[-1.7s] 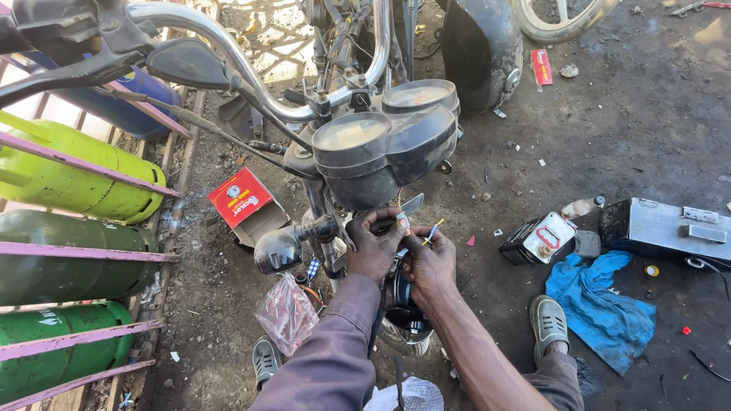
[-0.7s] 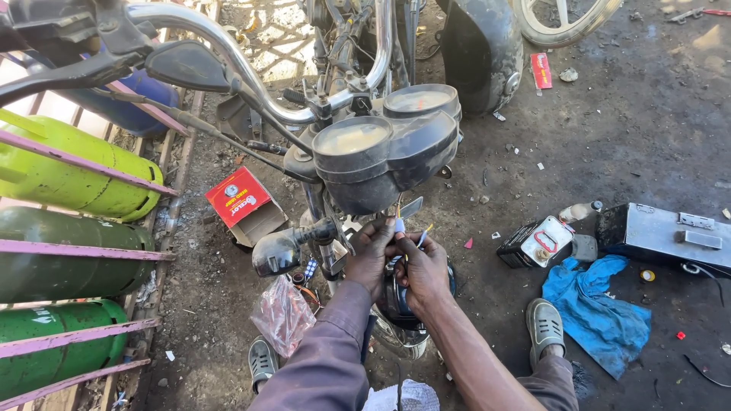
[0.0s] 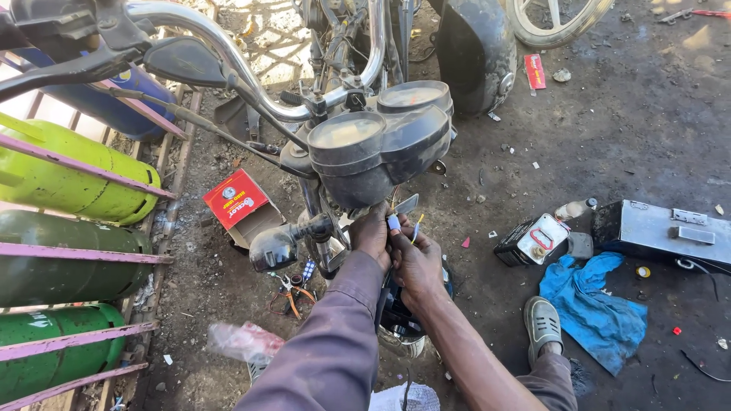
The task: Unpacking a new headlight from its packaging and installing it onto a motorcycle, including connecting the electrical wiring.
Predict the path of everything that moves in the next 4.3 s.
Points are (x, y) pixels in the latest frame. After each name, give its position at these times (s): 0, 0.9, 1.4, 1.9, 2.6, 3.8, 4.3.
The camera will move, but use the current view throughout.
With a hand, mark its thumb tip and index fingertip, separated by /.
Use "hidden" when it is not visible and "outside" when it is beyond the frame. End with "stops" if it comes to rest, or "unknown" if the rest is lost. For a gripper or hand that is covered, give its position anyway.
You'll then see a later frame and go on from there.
black headlight housing with wires: (404, 311) (386, 322) (361, 289) (376, 287) (368, 297) (353, 312) (354, 294)
left hand: (395, 212)/(399, 214) (363, 279)/(372, 267) (379, 281)/(335, 273) (364, 276)/(344, 272) (363, 277)/(343, 278) (355, 301)/(337, 286) (349, 287)/(335, 275)
right hand: (394, 231)/(392, 233) (400, 243)/(389, 239) (391, 218)/(376, 211) (396, 238)/(398, 227) (394, 282)/(391, 256) (387, 301)/(390, 279) (389, 270)/(385, 246)

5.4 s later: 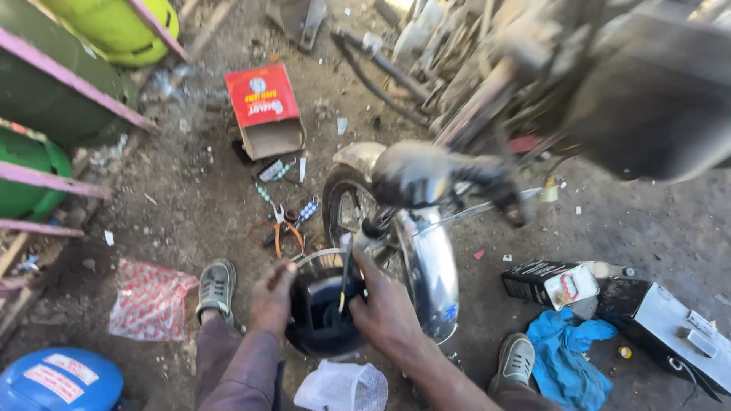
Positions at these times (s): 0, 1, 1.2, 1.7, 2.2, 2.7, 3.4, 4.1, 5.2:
black headlight housing with wires: (326, 304) (287, 255) (293, 268) stops
blue LED module: (308, 210) (308, 210) (308, 210) (306, 210) (320, 212) (313, 208) (267, 221) hidden (319, 202)
green LED module: (282, 172) (282, 172) (282, 172) (282, 172) (282, 172) (282, 172) (282, 172) (282, 172) (248, 193)
left hand: (294, 266)/(291, 259) (269, 233)/(270, 226) (267, 220)/(267, 215) (254, 207)/(256, 203) (255, 212)/(258, 207) (252, 213)/(253, 208) (251, 210)/(254, 202) (241, 200)/(242, 195) (238, 193)/(230, 179)
right hand: (362, 301)/(354, 250) (281, 247)/(287, 228) (301, 227)/(302, 212) (298, 212)/(300, 204) (296, 221)/(305, 204) (292, 209)/(298, 204) (251, 199)/(253, 197) (277, 192)/(279, 186) (246, 180)/(249, 178)

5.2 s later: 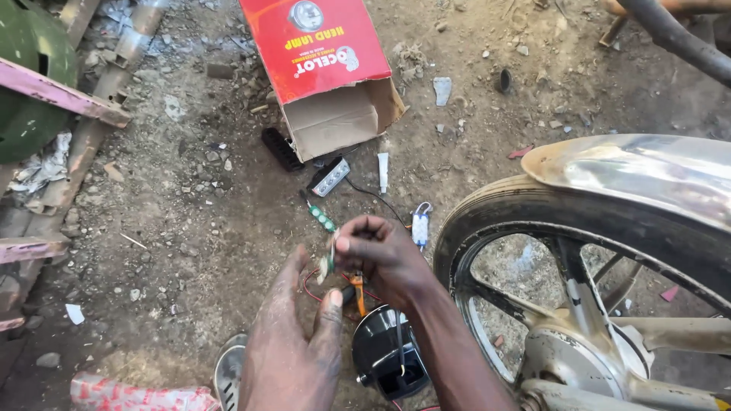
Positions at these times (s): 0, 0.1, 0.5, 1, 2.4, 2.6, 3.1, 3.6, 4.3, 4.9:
orange-handled pliers: (359, 288) (359, 288) (358, 275) (360, 289) (505, 387) outside hidden hidden hidden hidden
green LED module: (331, 258) (318, 297) (281, 318) (292, 335) hidden outside hidden hidden hidden hidden
left hand: (337, 295)/(301, 246) (336, 293)/(321, 256) (305, 296)/(309, 283) (317, 307)/(319, 298) (451, 337)/(460, 317) outside unknown
right hand: (337, 243)/(340, 236) (334, 270)/(333, 246) (358, 263)/(367, 257) (354, 273)/(369, 248) (450, 385)/(432, 366) outside unknown

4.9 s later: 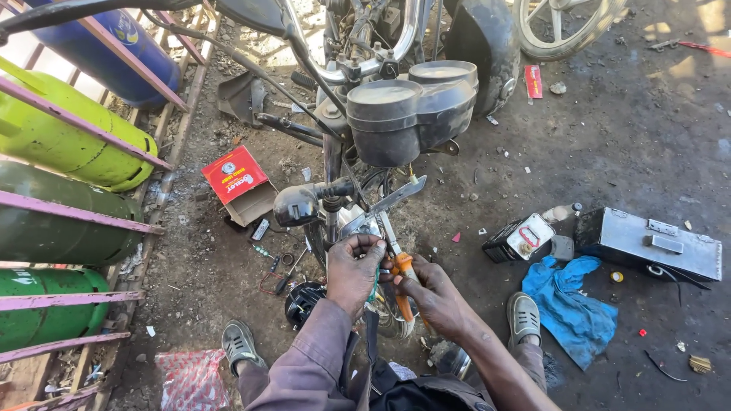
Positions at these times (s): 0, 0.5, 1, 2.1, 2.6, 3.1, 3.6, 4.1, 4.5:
orange-handled pliers: (400, 260) (401, 268) (403, 271) (403, 265) (410, 273) (414, 263) (415, 268) (414, 273) (416, 275)
left hand: (386, 243)/(383, 245) (385, 246)/(380, 249) (383, 247)/(379, 247) (379, 245)/(381, 250) (387, 250)/(389, 267) (382, 250)/(391, 245) (384, 255)/(384, 253) (386, 259)/(387, 271) (386, 257)/(385, 275)
right hand: (396, 279)/(382, 286) (396, 280)/(395, 298) (396, 280)/(394, 304) (401, 278)/(410, 295) (407, 287)/(404, 301) (408, 282)/(406, 292) (415, 290)/(425, 297) (414, 294)/(432, 300) (407, 290)/(430, 306)

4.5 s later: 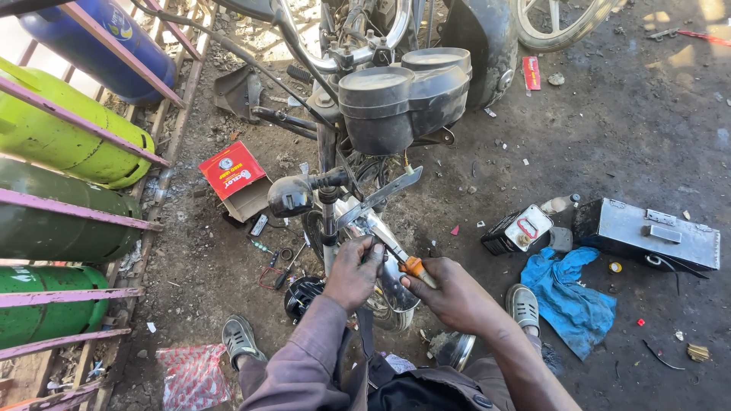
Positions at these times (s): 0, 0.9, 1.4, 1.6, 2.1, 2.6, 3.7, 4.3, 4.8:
orange-handled pliers: (410, 264) (415, 261) (417, 265) (416, 268) (420, 266) (416, 264) (428, 270) (413, 235) hidden
green LED module: hidden (369, 294) (369, 294) (370, 294) (374, 291) (374, 297) hidden (402, 292) (390, 278)
left hand: (381, 247)/(379, 265) (379, 242)/(388, 252) (374, 242)/(378, 241) (376, 246)/(372, 244) (378, 247)/(379, 248) (377, 247)/(376, 248) (390, 271)/(390, 268) (398, 274)/(397, 269) (391, 245)/(386, 243)
right hand: (401, 279)/(424, 294) (405, 271)/(410, 292) (409, 283)/(420, 300) (407, 286)/(432, 299) (409, 282)/(428, 299) (406, 279)/(427, 295) (419, 279)/(427, 287) (406, 274)/(400, 274) (386, 239)/(384, 241)

